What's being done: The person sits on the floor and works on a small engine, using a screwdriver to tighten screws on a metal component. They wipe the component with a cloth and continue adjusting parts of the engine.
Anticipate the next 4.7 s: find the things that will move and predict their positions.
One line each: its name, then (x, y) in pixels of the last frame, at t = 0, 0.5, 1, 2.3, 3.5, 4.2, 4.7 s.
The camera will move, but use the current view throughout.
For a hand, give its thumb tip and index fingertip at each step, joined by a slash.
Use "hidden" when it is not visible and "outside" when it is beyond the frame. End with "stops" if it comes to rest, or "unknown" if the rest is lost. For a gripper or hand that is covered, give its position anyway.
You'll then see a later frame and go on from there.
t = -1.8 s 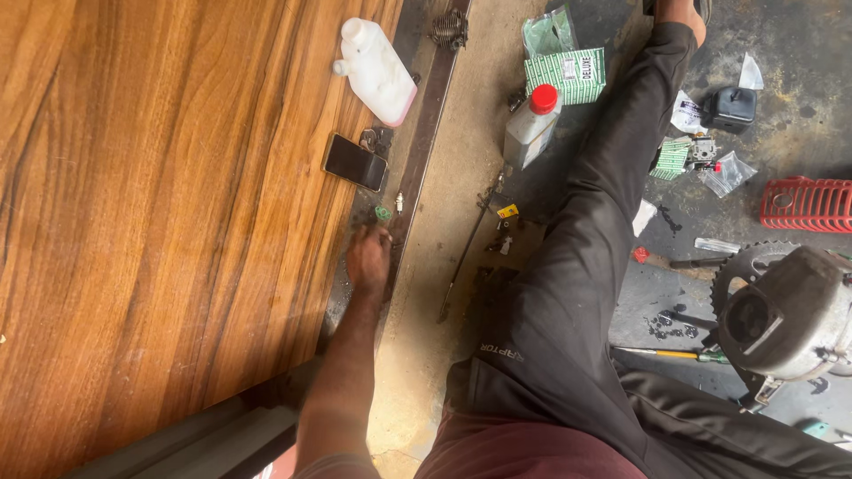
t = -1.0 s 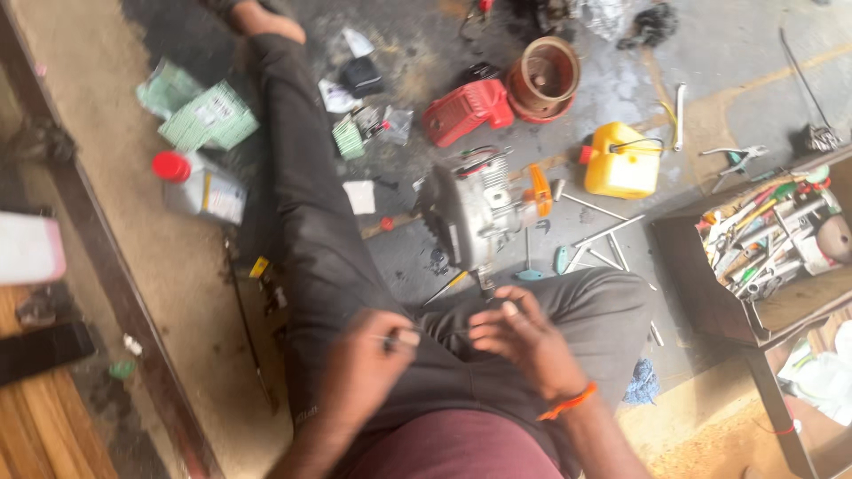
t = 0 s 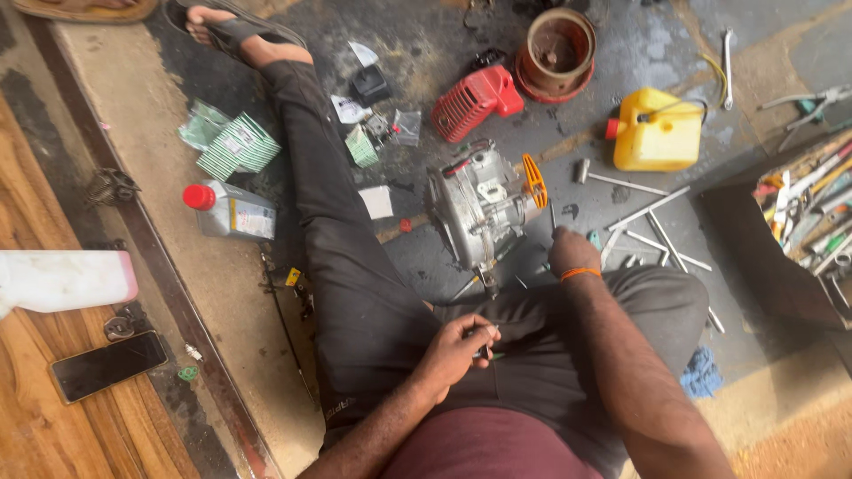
small black engine spacer block: (479, 342) (489, 348) (511, 330) (523, 336) (511, 321) (538, 267) hidden
blue cloth rag: (700, 374) (700, 374) (700, 374) (671, 356) (761, 360) (533, 303) (577, 278)
small dark screw: hidden (512, 330) (538, 340) (661, 342) stops
left hand: (490, 328)/(494, 339) (497, 320)/(514, 332) (501, 322)/(520, 317) (518, 333)/(534, 314) (508, 306)/(531, 295) (536, 262)/(562, 221) (567, 309)/(585, 255)
right hand: (547, 242)/(554, 241) (531, 331)/(523, 321) (566, 348)/(555, 335) (691, 348)/(711, 349) (768, 359)/(780, 353) (529, 329)/(546, 300) (583, 286)/(593, 266)

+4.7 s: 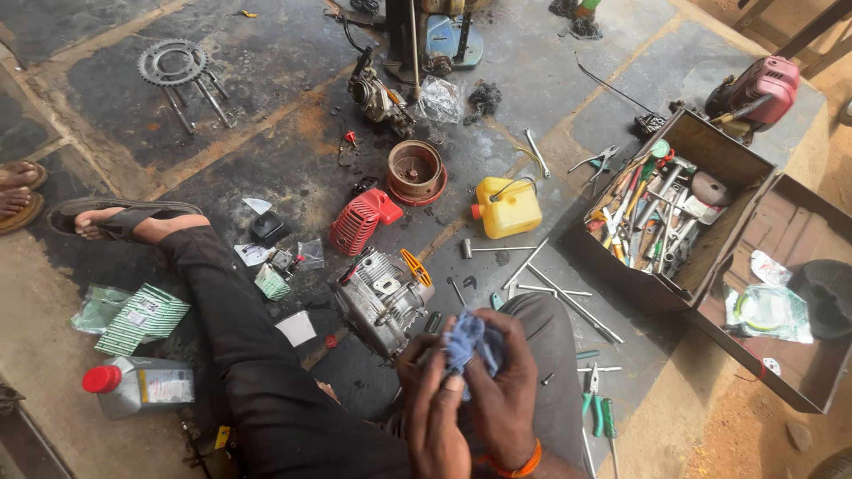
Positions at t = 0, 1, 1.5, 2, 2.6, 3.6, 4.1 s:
blue cloth rag: (470, 343) (436, 361) (431, 376) (456, 375) (434, 369) (430, 382) (433, 378)
left hand: (452, 376)/(452, 324) (402, 336)/(421, 303) (385, 345)/(407, 308) (428, 358)/(431, 319) (400, 348)/(414, 306) (401, 349)/(425, 328) (412, 347)/(429, 316)
right hand: (461, 350)/(461, 332) (434, 352)/(447, 320) (432, 387)/(435, 366) (441, 370)/(443, 348) (429, 390)/(434, 360) (435, 405)/(448, 389) (433, 370)/(420, 344)

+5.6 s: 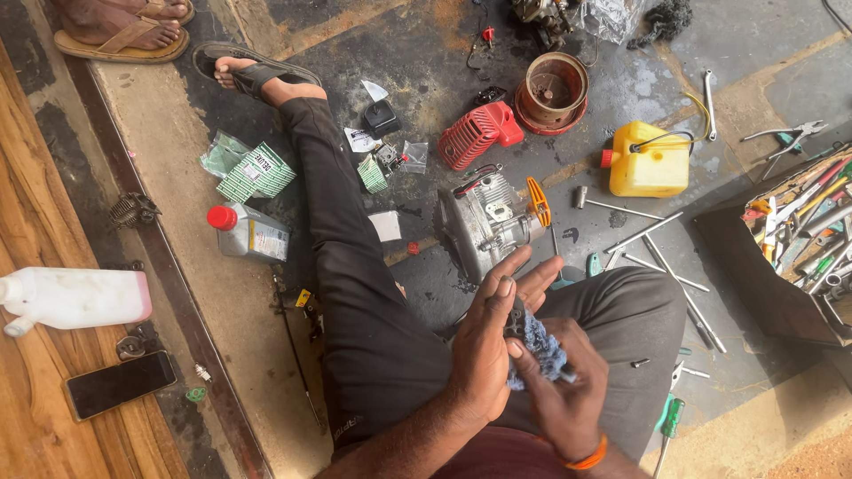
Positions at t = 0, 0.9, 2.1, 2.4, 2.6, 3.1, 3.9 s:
small black engine spacer block: (515, 319) (513, 323) (503, 325) (521, 358) (498, 338) (521, 343) (525, 337)
blue cloth rag: (538, 351) (582, 338) (552, 370) (553, 331) (584, 328) (580, 329) (718, 339)
left hand: (500, 281)/(529, 251) (469, 279)/(539, 263) (522, 308)/(542, 304) (541, 340)/(550, 336) (514, 332)/(523, 327) (517, 302)/(556, 312) (507, 319)/(552, 305)
right hand: (512, 345)/(522, 334) (604, 306)/(575, 299) (534, 355)/(530, 347) (545, 333)/(551, 304) (578, 333)/(580, 306) (569, 322)/(561, 314) (699, 338)/(685, 337)

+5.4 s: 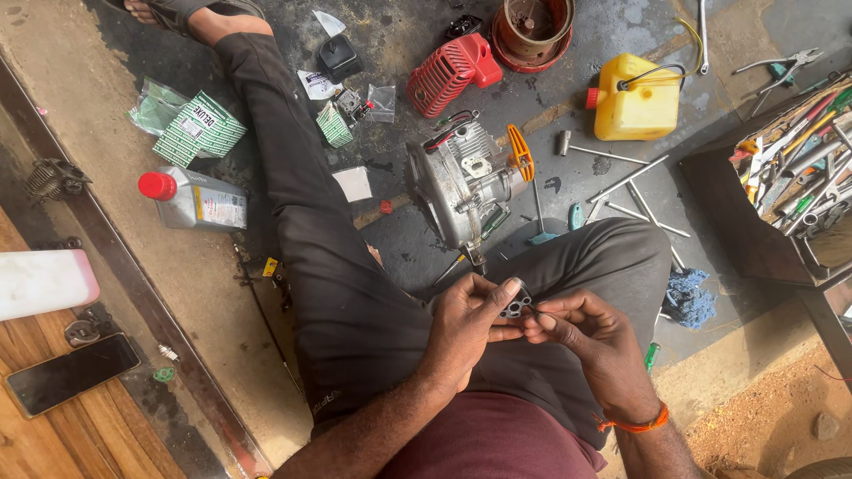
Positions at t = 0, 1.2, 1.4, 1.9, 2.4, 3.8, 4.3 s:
small black engine spacer block: (515, 302) (538, 316) (540, 314) (432, 301) (408, 301) (421, 346) (430, 344)
left hand: (511, 283)/(504, 296) (531, 306)/(541, 300) (534, 312)/(545, 310) (422, 288)/(434, 289) (398, 288)/(411, 287) (431, 335)/(437, 332) (422, 328)/(443, 328)
right hand: (549, 320)/(542, 311) (540, 324)/(540, 322) (555, 334)/(551, 326) (512, 320)/(510, 309) (469, 347)/(466, 343) (543, 304)/(532, 301) (506, 321)/(509, 313)

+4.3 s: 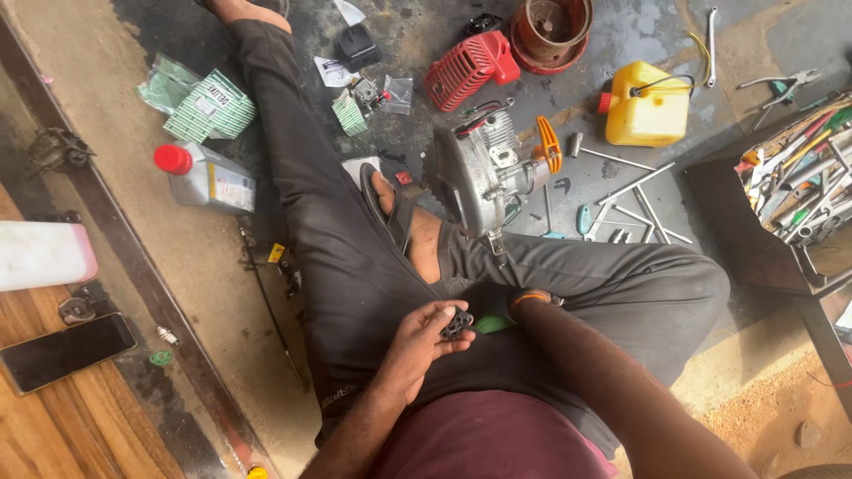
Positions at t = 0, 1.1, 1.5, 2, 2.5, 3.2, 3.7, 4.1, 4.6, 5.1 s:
small black engine spacer block: (455, 323) (494, 275) (530, 258) (534, 248) (533, 251) (536, 255) (538, 257) (537, 261) (533, 270) (537, 268)
left hand: (449, 307)/(468, 308) (493, 284)/(505, 260) (536, 272)/(537, 245) (544, 263)/(537, 235) (545, 270)/(534, 234) (545, 274)/(538, 231) (542, 276)/(538, 233) (543, 280)/(536, 236) (543, 292)/(535, 246) (543, 286)/(539, 245)
right hand: (516, 311)/(518, 304) (505, 287)/(502, 277) (584, 278)/(572, 265) (568, 262)/(560, 252) (563, 273)/(563, 255) (559, 268)/(568, 256) (560, 259)/(570, 255) (558, 261)/(562, 260) (562, 270)/(574, 260) (569, 269)/(569, 267)

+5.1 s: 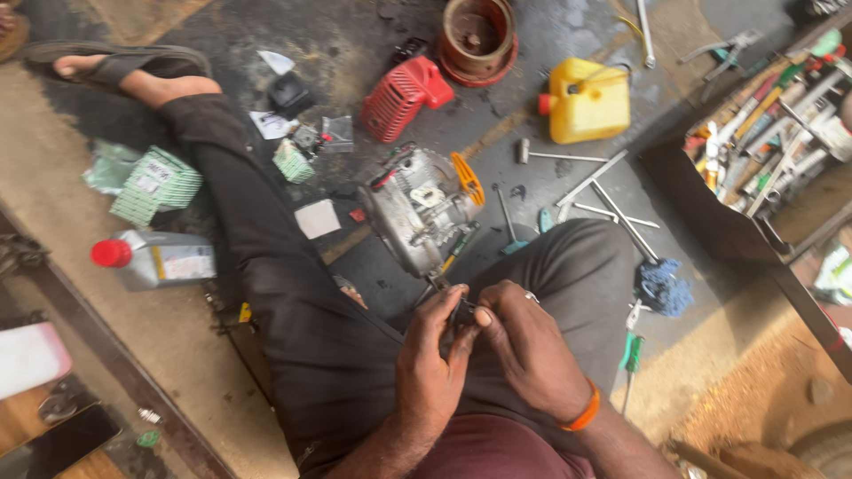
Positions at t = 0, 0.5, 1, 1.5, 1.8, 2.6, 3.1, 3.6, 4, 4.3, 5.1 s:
small black engine spacer block: (462, 314) (470, 320) (479, 313) (474, 312) (467, 313) (428, 339) (425, 325) (433, 314) (435, 306) (431, 295) (419, 310)
teal T-handle screwdriver: (509, 224) (509, 224) (509, 224) (509, 224) (509, 224) (500, 217) (507, 254) (520, 336) (502, 334) (508, 345) (487, 342)
left hand: (473, 329)/(458, 292) (475, 332)/(463, 296) (481, 330)/(469, 294) (479, 332)/(467, 292) (472, 339)/(458, 298) (444, 339)/(447, 316) (439, 334)/(439, 306) (450, 318)/(445, 287) (448, 315)/(441, 286) (443, 317)/(442, 294) (435, 325)/(434, 304)
right hand: (482, 317)/(486, 312) (484, 305)/(490, 318) (495, 297)/(493, 320) (496, 316)/(488, 324) (482, 321)/(484, 333) (507, 246)/(505, 234) (529, 247)/(529, 239) (549, 370)/(551, 343) (550, 366)/(534, 340) (532, 371)/(533, 305) (530, 385)/(506, 340)

